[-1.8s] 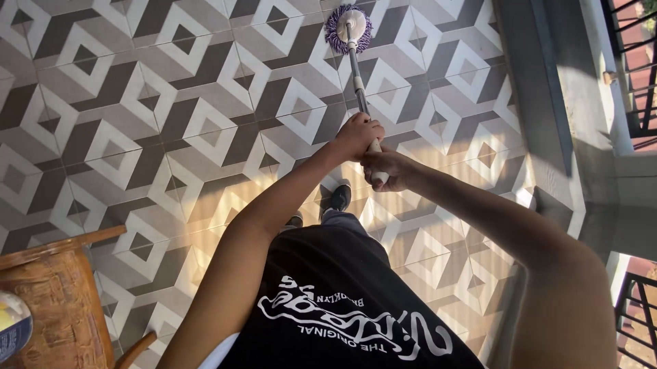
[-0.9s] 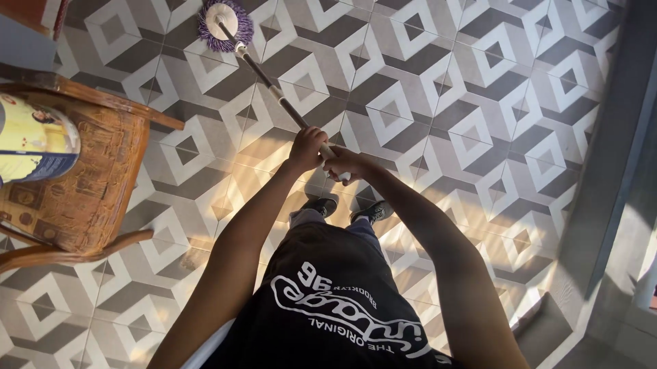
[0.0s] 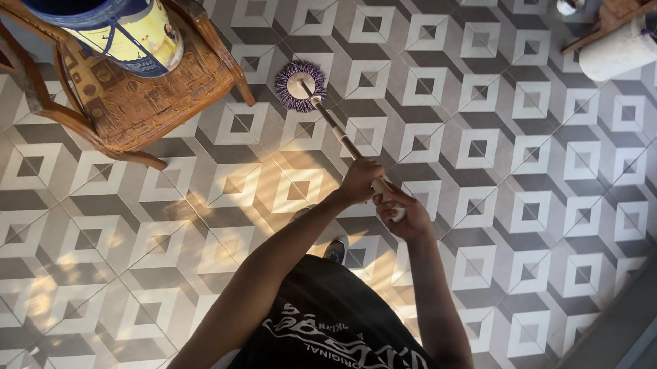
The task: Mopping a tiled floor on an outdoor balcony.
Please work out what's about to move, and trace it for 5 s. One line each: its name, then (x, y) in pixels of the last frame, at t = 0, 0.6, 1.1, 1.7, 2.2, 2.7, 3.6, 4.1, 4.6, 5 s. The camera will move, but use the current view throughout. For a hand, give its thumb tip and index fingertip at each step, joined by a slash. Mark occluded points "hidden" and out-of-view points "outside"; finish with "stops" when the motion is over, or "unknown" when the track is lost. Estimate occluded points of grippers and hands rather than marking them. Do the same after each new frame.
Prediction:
spin mop with purple head: (339, 133) (336, 103) (300, 13) outside outside (289, 11) (152, 212) (114, 261) (40, 275) outside
left hand: (378, 186)/(379, 178) (376, 149)/(374, 128) (349, 67)/(345, 59) (311, 35)/(312, 17) (299, 46)/(300, 23) (325, 40)/(319, 34) (164, 203)/(162, 203) (187, 217)/(162, 218) (110, 223)/(98, 224) (8, 219)/outside
right hand: (390, 188)/(379, 179) (384, 135)/(374, 126) (356, 40)/(351, 39) (318, 8)/(315, 11) (293, 24)/(295, 21) (324, 13)/(323, 8) (98, 220)/(129, 231) (181, 209)/(174, 200) (99, 223)/(87, 228) outside

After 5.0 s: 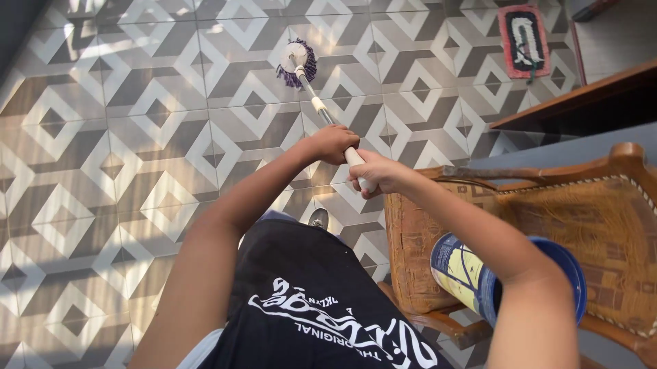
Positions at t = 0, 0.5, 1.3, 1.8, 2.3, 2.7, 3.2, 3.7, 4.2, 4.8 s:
spin mop with purple head: (318, 105) (266, 34) outside outside (343, 42) (363, 26) outside (264, 11) (223, 114) (162, 95)
left hand: (345, 160)/(350, 152) (328, 77)/(327, 72) outside outside (360, 23)/(357, 23) outside outside outside (253, 64)/(246, 62) (204, 57)/(203, 64)
right hand: (348, 177)/(345, 162) (342, 68)/(331, 63) outside outside (390, 10)/(385, 14) outside outside outside (257, 47)/(262, 53) (216, 53)/(221, 64)

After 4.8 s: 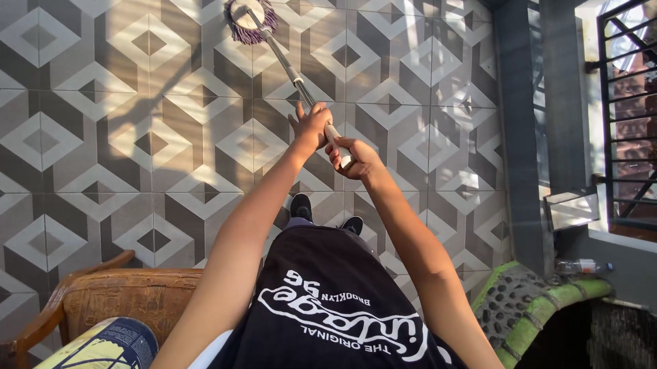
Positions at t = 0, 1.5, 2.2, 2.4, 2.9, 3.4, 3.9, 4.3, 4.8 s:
spin mop with purple head: (297, 80) (407, 152) (390, 238) (435, 271) (479, 270) (557, 252) (586, 192) (567, 101) (654, 78)
left hand: (339, 127)/(331, 125) (423, 197)/(428, 184) (409, 284)/(411, 276) (474, 311)/(470, 306) (479, 306)/(487, 301) (555, 291)/(563, 281) (585, 240)/(608, 224) (565, 151)/(565, 144) (644, 135)/(631, 132)
right hand: (336, 140)/(330, 143) (433, 209)/(427, 191) (412, 293)/(406, 292) (501, 342)/(476, 334) (499, 345)/(489, 334) (610, 325)/(589, 322) (628, 264)/(606, 259) (566, 165)/(555, 163) outside

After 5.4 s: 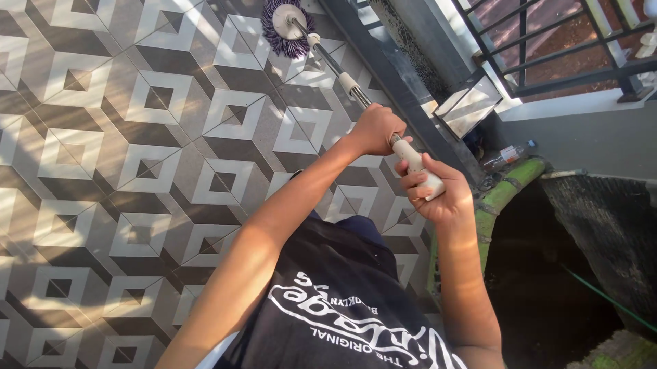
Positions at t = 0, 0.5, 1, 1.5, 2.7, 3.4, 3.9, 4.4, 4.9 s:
spin mop with purple head: (348, 83) (328, 128) (273, 262) (254, 314) outside outside outside (335, 342) outside
left hand: (406, 139)/(389, 139) (372, 162)/(372, 158) (335, 236)/(333, 236) (311, 278)/(303, 282) outside (257, 361)/(240, 355) (340, 366)/(332, 365) (378, 350)/(376, 346) outside
right hand: (423, 153)/(400, 149) (386, 206)/(373, 162) (366, 278)/(334, 253) (324, 308)/(321, 303) outside outside outside outside outside

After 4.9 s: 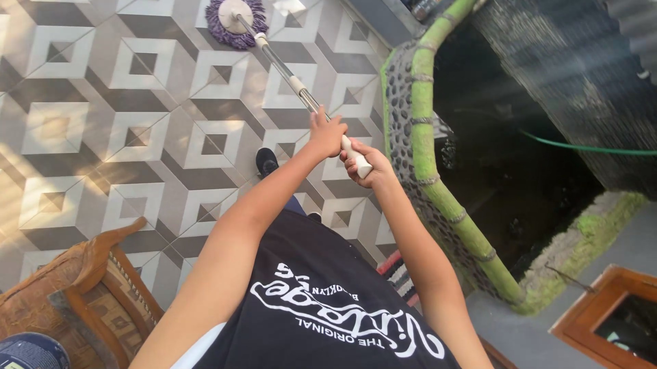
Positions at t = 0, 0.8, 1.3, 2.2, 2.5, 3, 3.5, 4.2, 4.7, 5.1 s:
spin mop with purple head: (297, 85) (308, 28) (336, 29) (411, 150) (400, 207) (374, 252) (469, 340) (451, 241) (423, 198) (450, 296)
left hand: (343, 145)/(346, 134) (344, 105)/(345, 93) (367, 98)/(370, 82) (439, 205)/(440, 199) (422, 255)/(417, 251) (407, 281)/(407, 278) outside (466, 290)/(464, 287) (427, 251)/(432, 241) (499, 319)/(493, 305)
right hand: (354, 142)/(347, 139) (357, 95)/(353, 90) (374, 93)/(367, 88) (454, 211)/(445, 203) (422, 272)/(421, 255) (412, 318)/(408, 303) outside (478, 311)/(466, 298) (432, 273)/(431, 248) (518, 352)/(495, 324)

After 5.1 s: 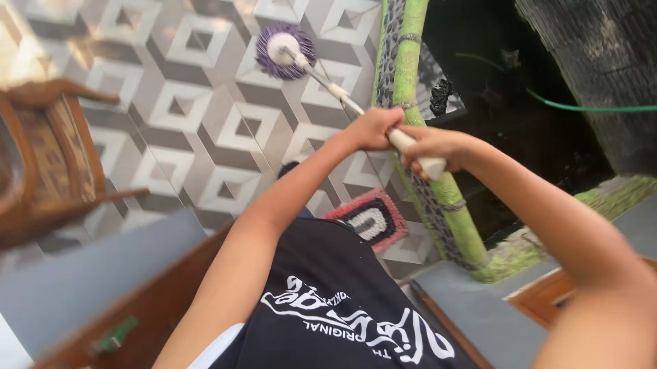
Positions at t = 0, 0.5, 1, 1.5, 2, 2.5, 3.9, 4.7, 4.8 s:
spin mop with purple head: (338, 92) (316, 181) (301, 213) (297, 241) (298, 299) (319, 317) (362, 249) (282, 311) (299, 322)
left hand: (397, 147)/(393, 129) (380, 204)/(375, 195) (363, 241)/(358, 232) (330, 284)/(332, 272) (335, 333)/(330, 329) (361, 344)/(354, 342) (391, 279)/(391, 277) (330, 321)/(329, 316) (339, 320)/(337, 318)
right hand: (399, 165)/(387, 144) (391, 238)/(374, 215) (370, 266)/(358, 250) (331, 306)/(327, 291) (326, 356)/(322, 341) outside/(350, 357) (395, 316)/(390, 300) (356, 363)/(346, 344) outside

